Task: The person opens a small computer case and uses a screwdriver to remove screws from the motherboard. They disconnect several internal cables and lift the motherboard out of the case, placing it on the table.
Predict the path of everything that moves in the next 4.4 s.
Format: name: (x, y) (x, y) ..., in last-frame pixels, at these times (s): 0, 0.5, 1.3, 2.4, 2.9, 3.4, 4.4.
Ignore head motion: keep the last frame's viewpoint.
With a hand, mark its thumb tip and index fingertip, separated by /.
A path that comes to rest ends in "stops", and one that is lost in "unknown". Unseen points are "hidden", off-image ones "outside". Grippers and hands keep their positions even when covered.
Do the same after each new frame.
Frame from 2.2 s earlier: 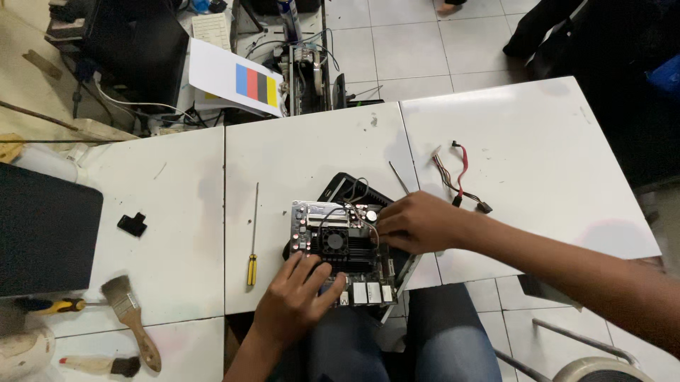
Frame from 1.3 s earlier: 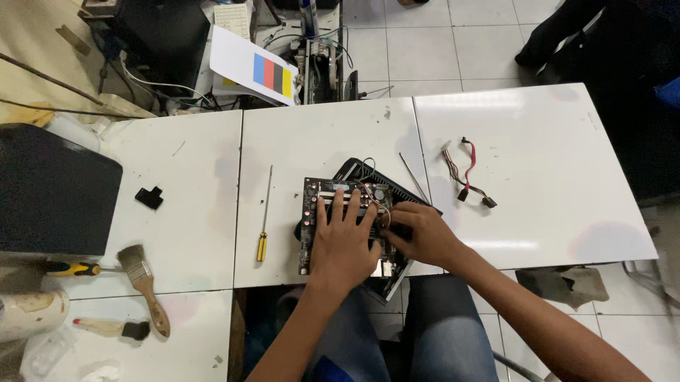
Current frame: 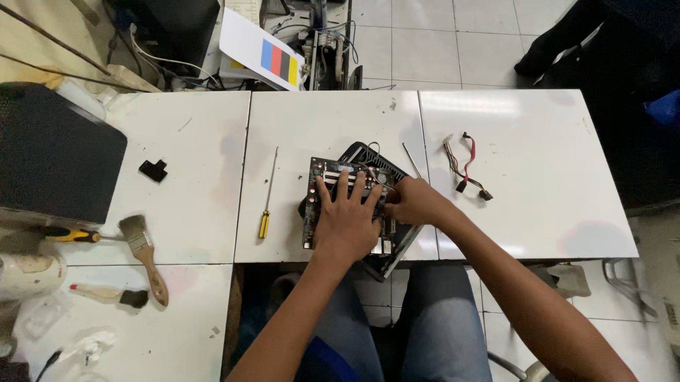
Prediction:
thin multicolored case wires: (380, 184) (378, 184) (382, 189) (401, 186) (405, 183) (405, 177) (395, 174)
right hand: (386, 206)/(397, 214) (382, 205)/(390, 215) (384, 212)/(387, 210) (384, 214)/(385, 212) (384, 210)/(382, 209) (382, 211)/(385, 207) (377, 201)/(396, 220)

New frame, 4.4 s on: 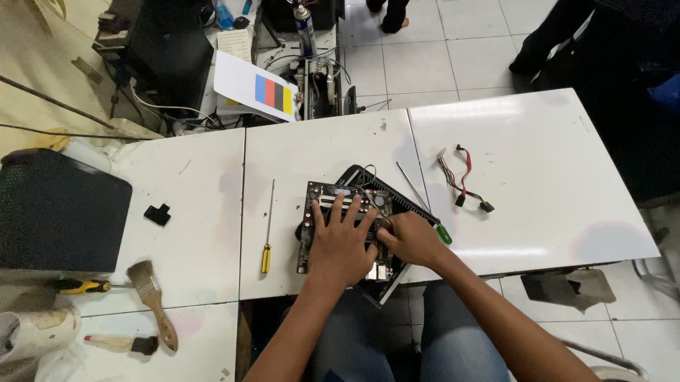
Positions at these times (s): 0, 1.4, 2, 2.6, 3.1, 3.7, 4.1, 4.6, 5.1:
small motherboard with fan: (346, 231) (346, 232) (348, 232) (349, 232) (341, 236) (338, 175) (342, 167) (413, 126) (405, 137)
thin multicolored case wires: (375, 206) (385, 201) (388, 190) stops
left hand: (373, 240)/(375, 211) (375, 241)/(375, 212) (374, 240)/(374, 212) (352, 246)/(361, 213) (356, 247)/(361, 208) (348, 199)/(343, 151) (357, 193)/(364, 157) (349, 206)/(336, 178) (386, 298)/(383, 290)
right hand: (373, 225)/(395, 242) (379, 217)/(396, 234) (422, 181)/(421, 194) (399, 197)/(406, 204) (399, 205)/(401, 197) (389, 193)/(377, 180) (394, 192)/(385, 171) (439, 157)/(438, 157) (427, 156)/(429, 159)

